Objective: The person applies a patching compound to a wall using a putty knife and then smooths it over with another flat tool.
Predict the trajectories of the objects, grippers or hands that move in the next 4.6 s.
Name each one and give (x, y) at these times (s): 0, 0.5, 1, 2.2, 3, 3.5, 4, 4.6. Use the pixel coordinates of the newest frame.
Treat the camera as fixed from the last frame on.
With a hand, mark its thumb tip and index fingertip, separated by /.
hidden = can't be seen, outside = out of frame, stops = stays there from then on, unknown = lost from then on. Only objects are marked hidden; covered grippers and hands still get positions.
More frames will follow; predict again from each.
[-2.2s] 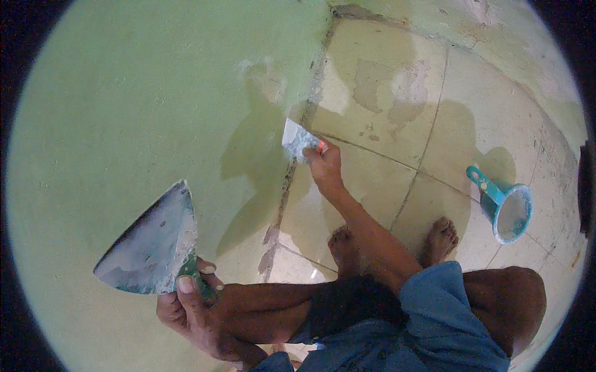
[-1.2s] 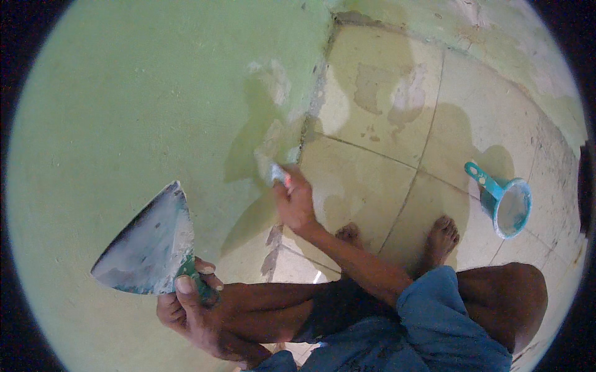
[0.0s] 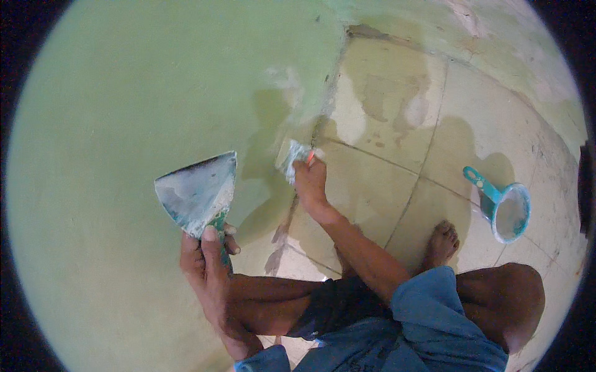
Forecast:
putty knife with teal handle: (202, 203) (252, 206) (249, 169) (272, 188) (279, 187) (274, 172) (427, 124) (447, 135)
flat scraper with orange grip: (296, 158) (292, 150) (331, 118) (331, 82) (336, 79) (317, 89) (538, 171) hidden
left hand: (206, 227)/(214, 217) (239, 218)/(254, 219) (248, 202)/(251, 184) (259, 210)/(260, 189) (264, 207)/(265, 190) (263, 200)/(263, 204) (418, 128)/(421, 137) (446, 139)/(452, 144)
right hand: (295, 163)/(293, 162) (300, 158)/(276, 144) (344, 128)/(340, 114) (330, 76)/(336, 76) (337, 71)/(340, 76) (321, 84)/(333, 85) (549, 172)/(548, 173) (493, 200)/(493, 194)

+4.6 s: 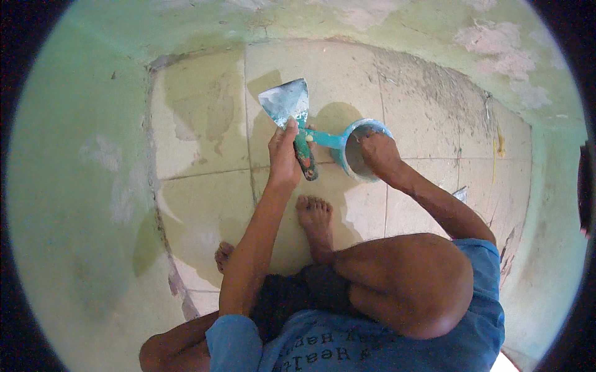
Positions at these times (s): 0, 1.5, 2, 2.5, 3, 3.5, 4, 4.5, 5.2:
putty knife with teal handle: (292, 117) (380, 157) (344, 115) (311, 136) (302, 135) (125, 122) (88, 360) (89, 348) (87, 360)
flat scraper with orange grip: hidden (426, 123) (420, 126) (416, 110) (402, 101) (365, 113) (173, 130) (166, 137) (166, 117)
left hand: (293, 121)/(301, 122) (375, 158)/(380, 169) (339, 151)/(330, 132) (300, 157)/(297, 149) (301, 159)/(309, 160) (94, 186)/(135, 194) unknown
right hand: (366, 148)/(363, 144) (452, 140)/(443, 129) (439, 136)/(433, 120) (423, 129)/(418, 113) (428, 125)/(424, 115) (383, 121)/(363, 90) (176, 125)/(181, 124) (167, 132)/(173, 134) (165, 113)/(170, 113)

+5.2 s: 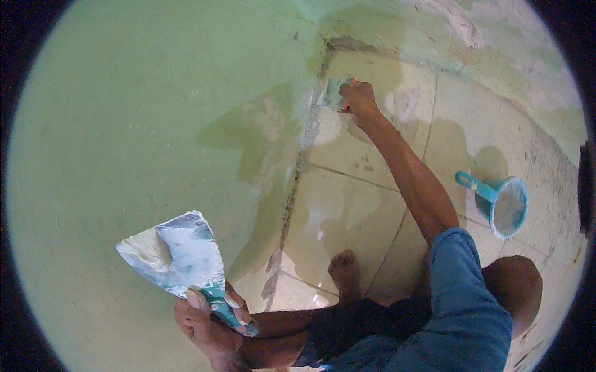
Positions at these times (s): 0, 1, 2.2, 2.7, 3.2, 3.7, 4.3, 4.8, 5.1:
putty knife with teal handle: (186, 267) (195, 263) (205, 261) (207, 261) (207, 263) (200, 264) (204, 266) (225, 252) (268, 234)
flat scraper with orange grip: (335, 94) (316, 104) (323, 100) (331, 96) (337, 82) (336, 47) (294, 37) (312, 43) (319, 41)
left hand: (184, 289)/(209, 287) (190, 289)/(209, 277) (202, 285)/(217, 272) (204, 285)/(221, 273) (203, 283)/(221, 279) (200, 283)/(211, 277) (198, 284)/(211, 283) (219, 277)/(242, 273) (262, 248)/(284, 247)
right hand: (334, 90)/(339, 93) (324, 114)/(322, 104) (329, 107)/(330, 103) (335, 102)/(337, 102) (340, 90)/(341, 95) (345, 54)/(340, 50) (314, 40)/(293, 39) (339, 48)/(310, 42) (361, 41)/(317, 34)

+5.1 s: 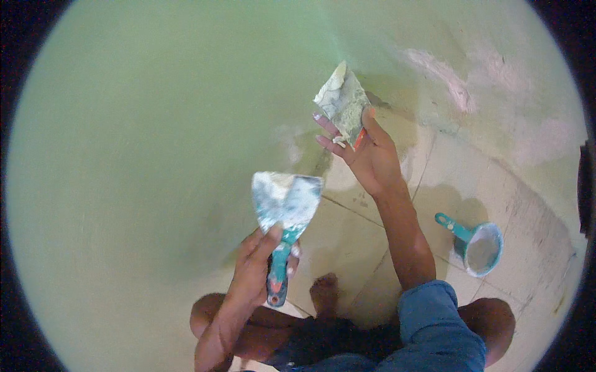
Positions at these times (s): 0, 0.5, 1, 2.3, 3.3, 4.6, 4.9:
putty knife with teal handle: (284, 219) (312, 224) (300, 207) (310, 201) (335, 211) (331, 199) (369, 138)
flat scraper with orange grip: (345, 104) (368, 155) (372, 174) hidden (383, 151) (391, 148) (411, 157)
left hand: (278, 226)/(291, 233) (294, 233)/(309, 245) (290, 219)/(311, 227) (291, 219)/(307, 238) (314, 223)/(323, 223) (315, 223)/(320, 211) (344, 175)/(346, 126)
right hand: (369, 110)/(344, 99) (370, 139)/(353, 143) (377, 175)/(372, 158) (372, 160)/(366, 151) (383, 142)/(373, 134) (405, 157)/(407, 147) (422, 169)/(421, 157)

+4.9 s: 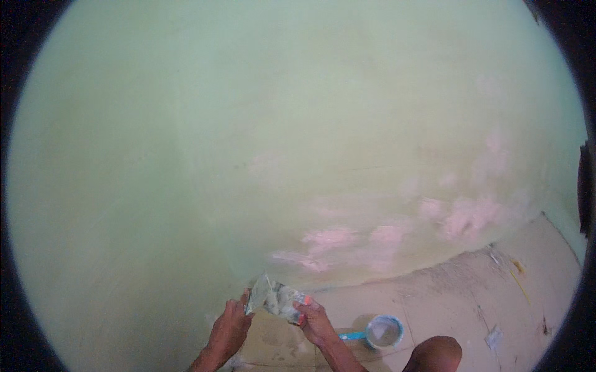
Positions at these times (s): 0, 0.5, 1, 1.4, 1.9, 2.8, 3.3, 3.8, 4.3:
putty knife with teal handle: (255, 298) (268, 288) (292, 301) (276, 300) (254, 296) (256, 312) (315, 283) (407, 259) (485, 238)
flat scraper with orange grip: (285, 301) (298, 301) (366, 296) (368, 306) (354, 300) (397, 327) (461, 281) (553, 273) hidden
teal scoop of patching compound: (384, 332) (384, 332) (384, 332) (384, 332) (320, 306) (332, 302) (394, 269) (480, 243) (522, 225)
left hand: (249, 321)/(241, 295) (251, 302)/(256, 283) (294, 314)/(293, 310) (281, 305)/(281, 304) (260, 301)/(259, 300) (258, 314)/(261, 319) (324, 286)/(321, 290) (419, 264)/(410, 267) (495, 239)/(485, 246)
right hand: (294, 304)/(291, 299) (308, 302)/(302, 296) (370, 305)/(368, 298) (370, 313)/(370, 307) (351, 308)/(351, 304) (395, 332)/(397, 330) (468, 278)/(460, 284) (561, 267)/(551, 278) unknown

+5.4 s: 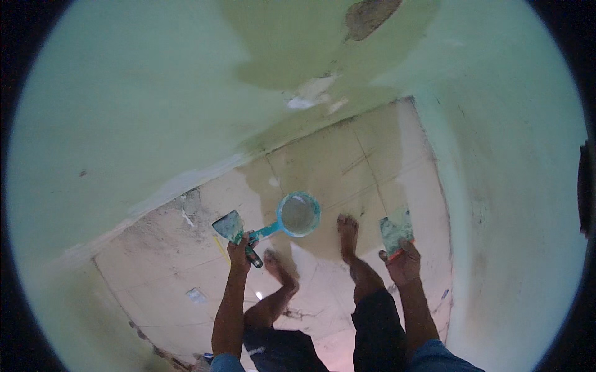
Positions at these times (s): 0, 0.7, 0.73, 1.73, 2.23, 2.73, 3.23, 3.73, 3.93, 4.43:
putty knife with teal handle: (233, 232) (240, 216) (240, 215) (198, 238) (229, 215) (232, 212) (216, 223) stops
flat scraper with orange grip: (397, 232) (366, 173) (364, 173) (325, 155) (251, 190) (258, 185) (240, 194) (229, 196) (233, 194) (238, 196)
teal scoop of patching compound: (298, 215) (300, 196) (300, 197) (273, 212) stops
left hand: (247, 237)/(247, 235) (250, 216)/(249, 215) (249, 216)/(249, 214) (213, 243)/(211, 241) (242, 215)/(241, 208) (251, 211)/(243, 205) (233, 213)/(227, 212) (222, 217)/(215, 215) (223, 217)/(217, 216) (227, 215)/(221, 213)
right hand: (406, 242)/(400, 230) (375, 179)/(368, 170) (373, 178)/(366, 170) (332, 159)/(330, 155) (260, 197)/(253, 196) (263, 193)/(256, 190) (301, 152)/(296, 146) (283, 140)/(285, 133) (288, 140)/(294, 132) (306, 125)/(326, 112)

